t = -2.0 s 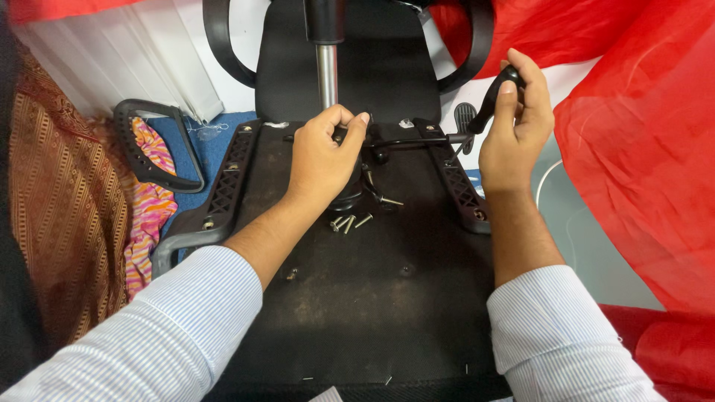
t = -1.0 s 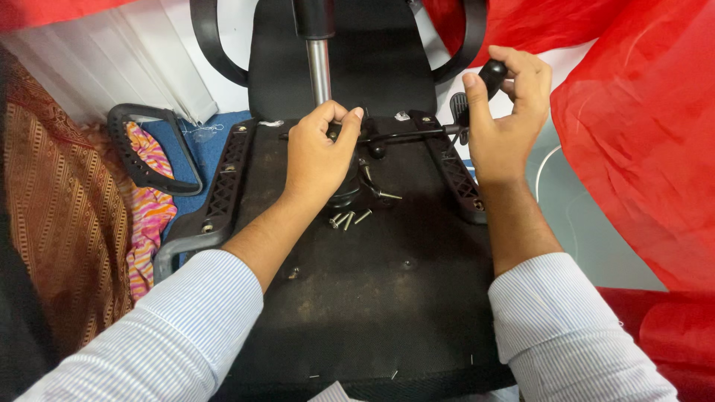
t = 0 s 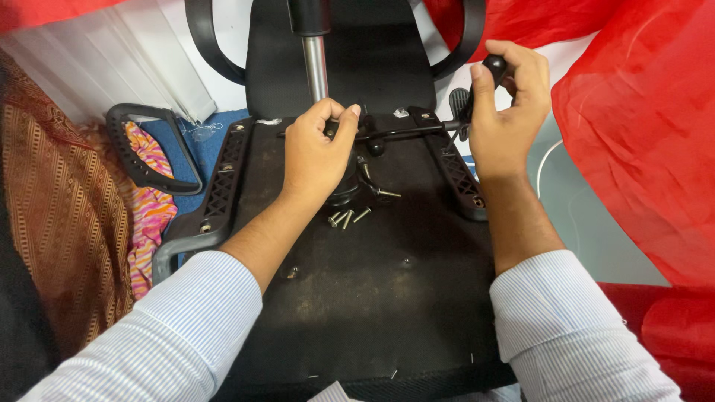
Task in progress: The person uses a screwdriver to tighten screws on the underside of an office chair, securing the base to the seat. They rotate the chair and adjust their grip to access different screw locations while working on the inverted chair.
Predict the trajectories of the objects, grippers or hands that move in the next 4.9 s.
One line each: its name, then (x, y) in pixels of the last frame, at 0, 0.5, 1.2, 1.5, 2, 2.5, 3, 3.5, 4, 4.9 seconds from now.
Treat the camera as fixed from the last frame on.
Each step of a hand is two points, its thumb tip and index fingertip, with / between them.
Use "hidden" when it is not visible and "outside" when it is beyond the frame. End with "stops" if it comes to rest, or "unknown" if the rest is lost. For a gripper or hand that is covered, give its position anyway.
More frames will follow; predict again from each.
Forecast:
right hand: (476, 63)/(488, 41) (492, 64)/(494, 36) (482, 73)/(498, 52) (499, 67)/(503, 39) (483, 73)/(493, 52) (478, 71)/(493, 49) (479, 72)/(494, 52) (492, 73)/(499, 41) (498, 67)/(503, 41) (490, 63)/(494, 41)

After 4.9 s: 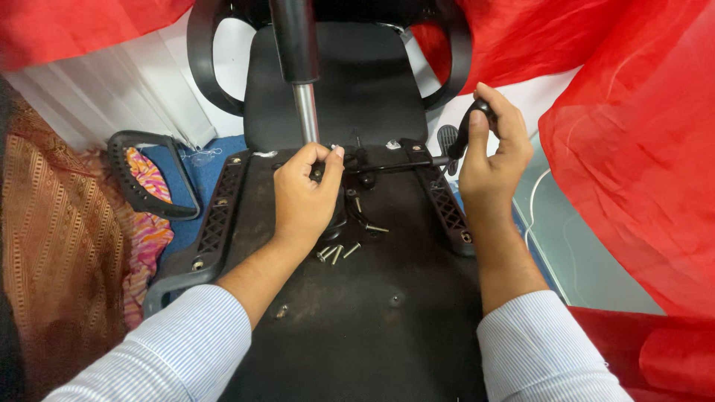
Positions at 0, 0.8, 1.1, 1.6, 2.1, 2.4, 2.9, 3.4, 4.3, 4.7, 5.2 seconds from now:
right hand: (475, 111)/(479, 91) (463, 114)/(472, 97) (469, 112)/(472, 93) (462, 123)/(472, 101) (470, 116)/(481, 95) (471, 116)/(479, 97) (462, 120)/(478, 104) (466, 116)/(479, 97) (461, 120)/(475, 93) stops

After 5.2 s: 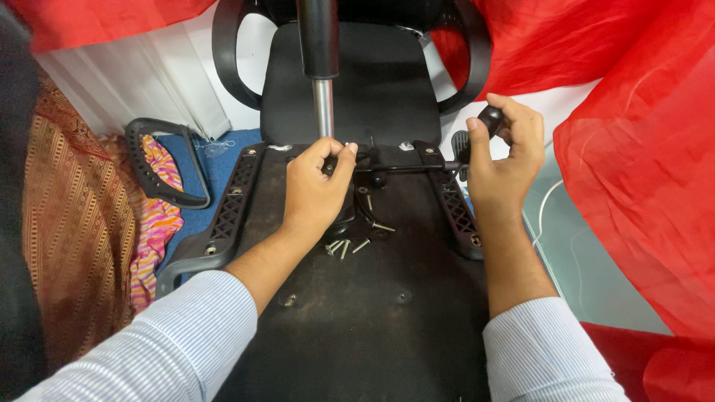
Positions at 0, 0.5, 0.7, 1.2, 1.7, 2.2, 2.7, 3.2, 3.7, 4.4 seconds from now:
black-handled screwdriver: (468, 147) (472, 150) (477, 143) (473, 149) (469, 148) (468, 149) (476, 145) (480, 142) (482, 142) (470, 149)
right hand: (475, 123)/(491, 99) (481, 118)/(494, 98) (495, 117)/(501, 90) (478, 121)/(496, 96) (477, 121)/(491, 98) (478, 116)/(489, 96) (492, 115)/(500, 90) (499, 111)/(505, 83) (500, 114)/(503, 90) (478, 116)/(487, 95)

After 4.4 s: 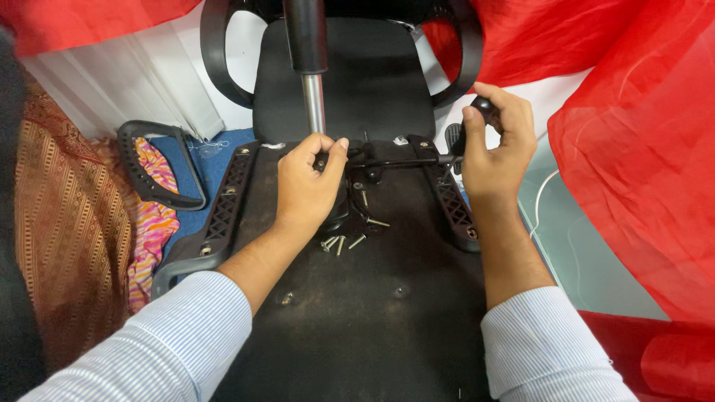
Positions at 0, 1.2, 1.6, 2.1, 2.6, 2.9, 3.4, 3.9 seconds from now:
black-handled screwdriver: (461, 141) (466, 140) (467, 138) (503, 135) (406, 168) (463, 164) (459, 168) (462, 175)
right hand: (469, 107)/(477, 85) (472, 110)/(486, 90) (471, 114)/(489, 87) (531, 105)/(563, 70) (394, 177)/(400, 154) (441, 180)/(465, 157) (434, 197)/(463, 155) (443, 130)/(461, 106)

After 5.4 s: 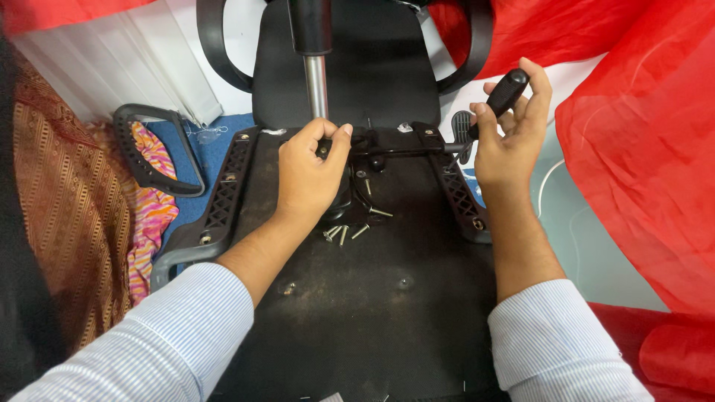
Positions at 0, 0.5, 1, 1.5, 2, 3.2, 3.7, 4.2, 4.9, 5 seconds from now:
black-handled screwdriver: (484, 118) (481, 121) (469, 121) (469, 117) (476, 129) (478, 117) (477, 119) (474, 120) (484, 118) (485, 117)
right hand: (478, 109)/(524, 65) (479, 110)/(513, 58) (477, 95)/(484, 56) (483, 81)/(484, 52) (487, 85)/(503, 60) (490, 91)/(501, 57) (489, 78)/(495, 56) (485, 82)/(492, 53) (506, 85)/(515, 52) (507, 88)/(510, 58)

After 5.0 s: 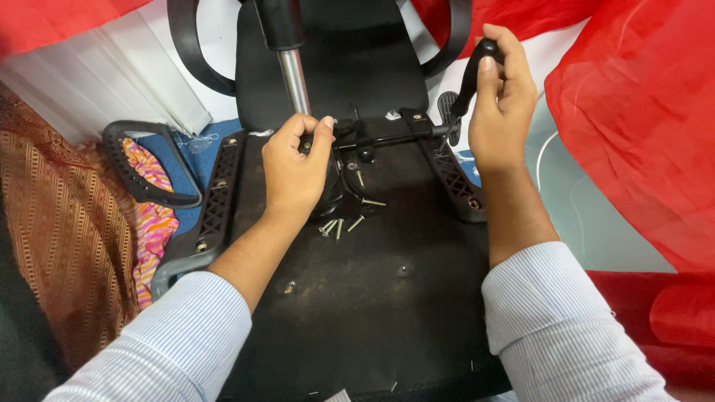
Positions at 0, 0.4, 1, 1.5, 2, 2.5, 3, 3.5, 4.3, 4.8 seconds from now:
right hand: (483, 62)/(483, 31) (485, 58)/(491, 27) (452, 68)/(468, 43) (454, 63)/(464, 40) (467, 57)/(471, 27) (474, 62)/(480, 34) (475, 66)/(481, 33) (472, 63)/(479, 29) (461, 69)/(471, 46) (476, 57)/(481, 33)

